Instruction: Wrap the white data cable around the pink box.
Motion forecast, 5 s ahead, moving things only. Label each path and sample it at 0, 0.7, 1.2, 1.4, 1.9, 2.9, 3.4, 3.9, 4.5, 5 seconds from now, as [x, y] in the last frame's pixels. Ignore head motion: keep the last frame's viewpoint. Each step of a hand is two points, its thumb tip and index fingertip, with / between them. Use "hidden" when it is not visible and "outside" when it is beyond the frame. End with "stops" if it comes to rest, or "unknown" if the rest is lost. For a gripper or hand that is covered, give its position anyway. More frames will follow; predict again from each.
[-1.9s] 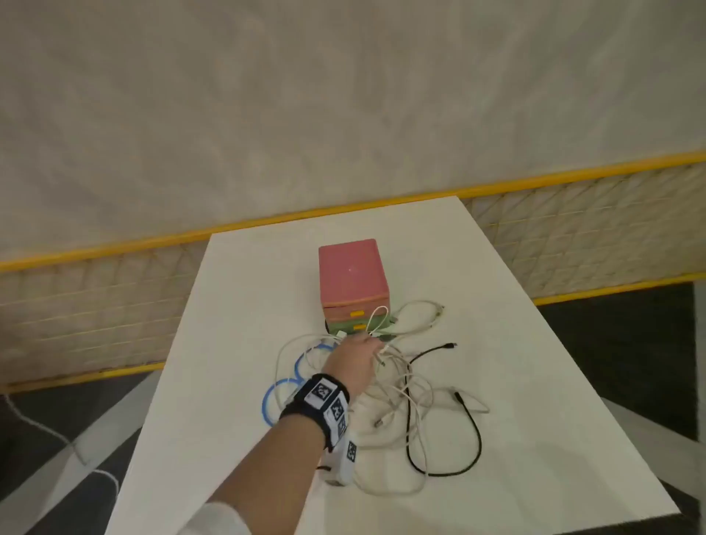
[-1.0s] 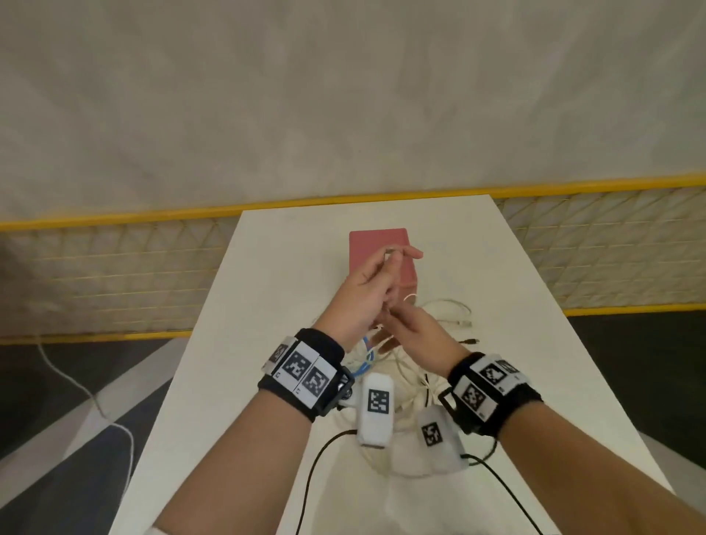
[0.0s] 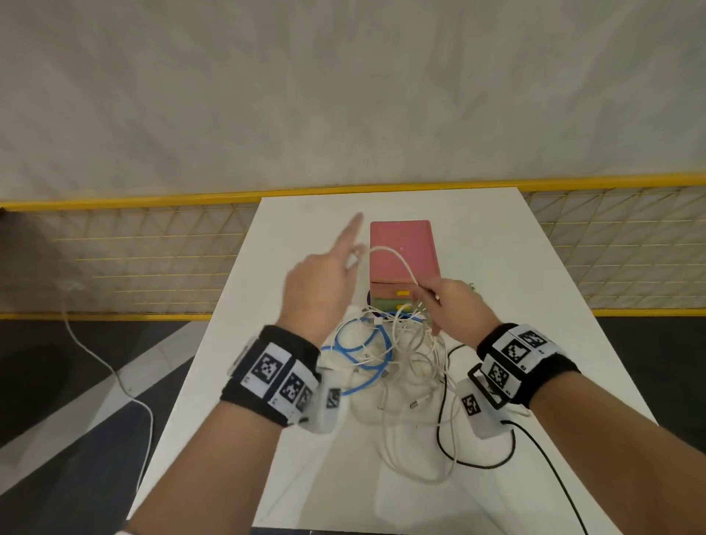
white data cable: [395, 254] [390, 288] [389, 289] [384, 266] [393, 283] [354, 266] [363, 281] [381, 288] [386, 281] [390, 279]
white data cable: hidden hidden hidden hidden hidden hidden [415, 397] [394, 333] [397, 316] [408, 308]
left hand: [359, 251]/[358, 211] [399, 290]/[399, 281] [402, 284]/[394, 280] [364, 240]/[364, 243] [395, 278]/[388, 280] [349, 271]/[334, 222] [366, 316]/[363, 312] [381, 316]/[381, 322] [379, 266]/[390, 282] [416, 312]/[413, 307]
right hand: [415, 287]/[414, 305] [396, 291]/[383, 300] [397, 288]/[389, 298] [399, 296]/[400, 312] [398, 292]/[394, 302] [371, 267]/[362, 221] [420, 395]/[415, 387] [393, 339]/[400, 338] [405, 329]/[406, 344] [417, 308]/[412, 317]

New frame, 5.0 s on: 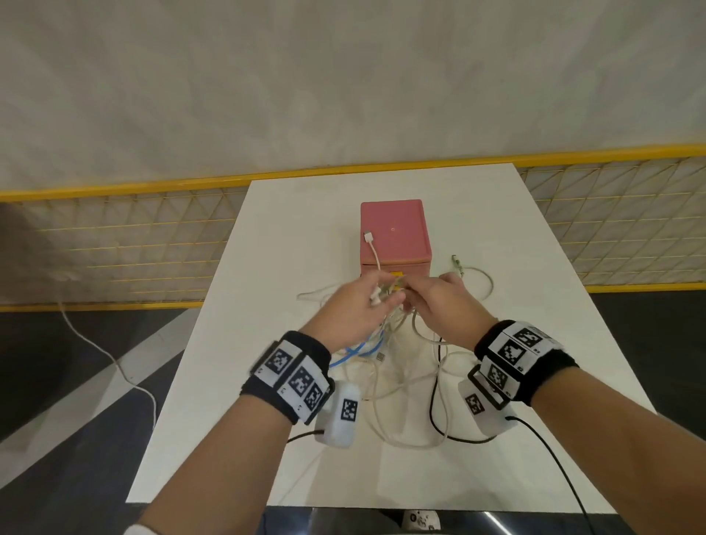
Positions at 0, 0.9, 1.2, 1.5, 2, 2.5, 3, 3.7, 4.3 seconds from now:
white data cable: [377, 260] [380, 266] [378, 258] [379, 263] [378, 253] [382, 266] [388, 267] [393, 270] [388, 260]
white data cable: [397, 289] [377, 264] [403, 286] [390, 271] [388, 271] [388, 253] [348, 243] [394, 259] [378, 269]
left hand: [404, 293]/[402, 288] [342, 226]/[335, 243] [398, 278]/[398, 257] [379, 253]/[373, 265] [395, 270]/[392, 251] [379, 240]/[375, 252] [310, 220]/[311, 218] [365, 214]/[354, 227] [373, 261]/[355, 278]
right hand: [406, 289]/[401, 298] [423, 296]/[426, 314] [410, 293]/[408, 305] [401, 283]/[399, 294] [396, 276]/[384, 276] [397, 279]/[396, 262] [401, 286]/[396, 289] [413, 299]/[411, 298] [403, 284]/[392, 285]

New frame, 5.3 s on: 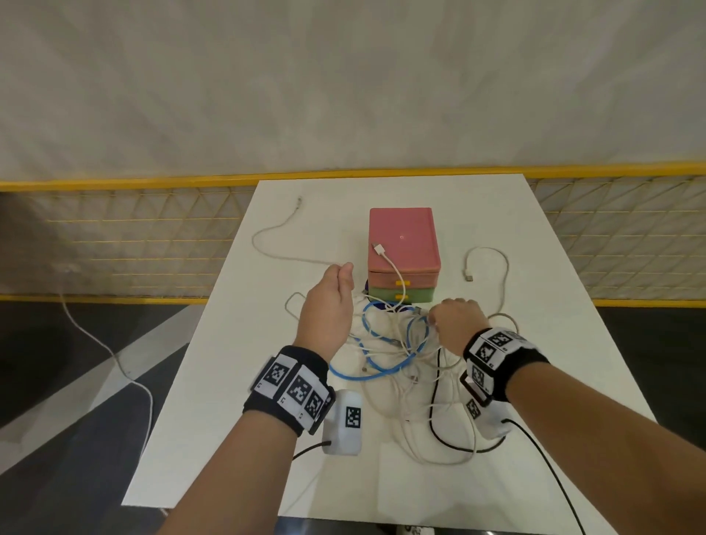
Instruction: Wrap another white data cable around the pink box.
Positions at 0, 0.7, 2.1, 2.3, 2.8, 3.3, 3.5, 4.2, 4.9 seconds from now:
white data cable: [281, 257] [318, 252] [284, 256] [270, 239] [272, 237] [277, 239] [279, 239] [273, 236] [266, 235]
white data cable: [428, 322] [429, 283] [410, 247] [385, 237] [394, 247] [390, 224] [376, 217] [374, 249] [372, 230]
left hand: [346, 264]/[352, 285] [408, 301]/[418, 294] [386, 244]/[381, 274] [330, 222]/[332, 222] [342, 208]/[334, 231] [336, 183]/[330, 206] [367, 203]/[363, 188] [330, 241]/[315, 255] [334, 226]/[323, 236]
right hand: [443, 322]/[435, 319] [439, 266]/[442, 274] [437, 271]/[439, 291] [440, 279]/[442, 299] [446, 272]/[447, 290] [444, 267]/[446, 286] [429, 271]/[432, 288] [428, 244]/[441, 256] [412, 262]/[417, 277]

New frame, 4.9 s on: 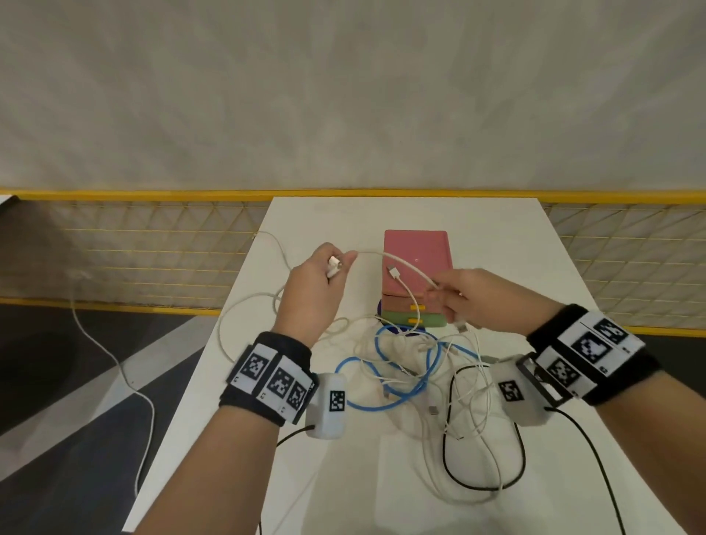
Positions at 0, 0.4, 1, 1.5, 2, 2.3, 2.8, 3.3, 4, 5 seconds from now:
white data cable: [416, 300] [416, 303] [416, 308] [414, 303] [413, 299] [423, 317] [424, 315] [427, 316] [425, 312] [420, 307]
white data cable: [285, 259] [286, 269] [302, 296] [306, 300] [305, 300] [284, 262] [299, 284] [307, 286] [292, 255] [296, 270]
white data cable: [392, 257] [288, 299] [299, 328] [301, 333] [307, 336] [307, 325] [306, 308] [315, 318] [344, 324] [304, 276]
white data cable: hidden hidden [411, 392] [407, 335] [400, 336] [372, 346] [429, 308] [434, 294] [408, 279] [395, 290]
left hand: [354, 252]/[342, 261] [346, 261]/[347, 261] [379, 317]/[379, 343] [393, 315]/[393, 315] [390, 279]/[399, 314] [325, 238]/[329, 269] [391, 292]/[382, 319] [411, 279]/[406, 300] [350, 245]/[347, 253] [360, 275]/[352, 291]
right hand: [431, 290]/[436, 307] [379, 294]/[367, 295] [419, 406]/[411, 401] [427, 336]/[418, 326] [398, 331]/[403, 329] [415, 377]/[416, 403] [474, 322]/[473, 344] [455, 308]/[447, 328] [464, 317]/[459, 336] [441, 321]/[434, 329]

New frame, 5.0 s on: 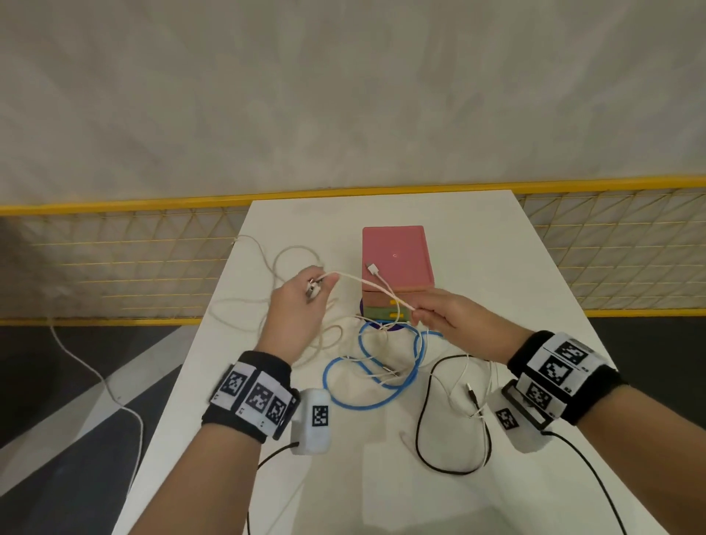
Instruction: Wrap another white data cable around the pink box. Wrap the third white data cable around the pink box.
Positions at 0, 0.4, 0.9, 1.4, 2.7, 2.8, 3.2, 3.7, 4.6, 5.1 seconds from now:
white data cable: [395, 300] [390, 296] [393, 300] [398, 305] [400, 308] [401, 307] [407, 307] [415, 286] hidden hidden
white data cable: [270, 270] [255, 256] [282, 291] [286, 299] [265, 260] [275, 281] [267, 263] [269, 268] [273, 279] [272, 282]
white data cable: [278, 276] [312, 324] [284, 328] [290, 335] [318, 335] [285, 304] [321, 340] [311, 323] [284, 304] [280, 316]
white data cable: [370, 285] [304, 297] [273, 338] [281, 352] [313, 351] [324, 352] [318, 351] [313, 341] [278, 325] [272, 332]
white data cable: [463, 403] [463, 403] [458, 373] [457, 369] [370, 343] [391, 334] [381, 291] [365, 275] [395, 280] [399, 292]
left hand: [334, 272]/[327, 288] [311, 270]/[288, 247] [355, 322]/[360, 338] [376, 340]/[372, 361] [313, 247]/[316, 278] [363, 278]/[365, 282] [319, 258]/[320, 279] [294, 227]/[297, 246] [373, 264]/[369, 277] [378, 278]/[372, 291]
right hand: [416, 313]/[411, 321] [356, 243]/[342, 198] [398, 448]/[412, 424] [390, 391]/[397, 395] [420, 349]/[428, 369] [419, 332]/[428, 352] [433, 307]/[434, 327] [426, 303]/[423, 322] [414, 293]/[405, 308] [421, 304]/[412, 319]

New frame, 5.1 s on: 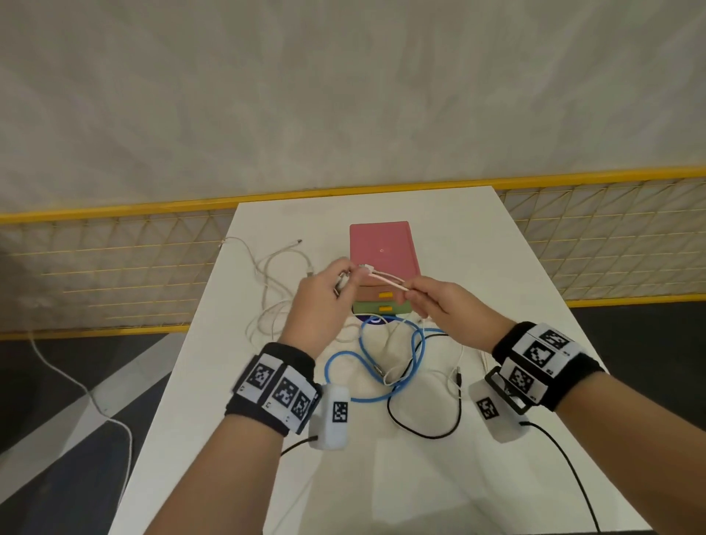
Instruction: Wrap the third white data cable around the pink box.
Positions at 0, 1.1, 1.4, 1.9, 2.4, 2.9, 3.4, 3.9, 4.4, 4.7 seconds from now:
white data cable: [263, 276] [247, 269] [246, 273] [245, 270] [241, 264] [255, 277] [260, 280] [262, 279] [260, 277] [252, 265]
white data cable: [271, 309] [260, 296] [259, 307] [258, 301] [255, 308] [270, 309] [273, 310] [274, 308] [275, 308] [276, 256]
white data cable: [265, 324] [248, 324] [245, 333] [245, 328] [252, 328] [259, 329] [259, 332] [263, 330] [264, 328] hidden
white data cable: [386, 280] [256, 310] [253, 318] [254, 314] [303, 324] [267, 318] [268, 321] [274, 320] [273, 317] [329, 335]
blue cable: [379, 362] [379, 362] [360, 369] [354, 368] [349, 345] [382, 353] [414, 348] [331, 262] [391, 307] [374, 282]
left hand: [366, 268]/[360, 282] [327, 294]/[310, 319] [323, 302]/[308, 329] [319, 285]/[323, 289] [295, 237]/[300, 268] [386, 292]/[390, 293] [399, 301]/[402, 271] [395, 292]/[397, 267] [390, 292]/[391, 286] [330, 251]/[323, 262]
right hand: [408, 292]/[400, 307] [363, 343]/[356, 347] [372, 362]/[353, 350] [352, 303]/[341, 308] [368, 322]/[368, 340] [399, 284]/[397, 299] [408, 307]/[400, 314] [413, 306]/[396, 310] [406, 308]/[392, 308] [423, 308]/[419, 317]

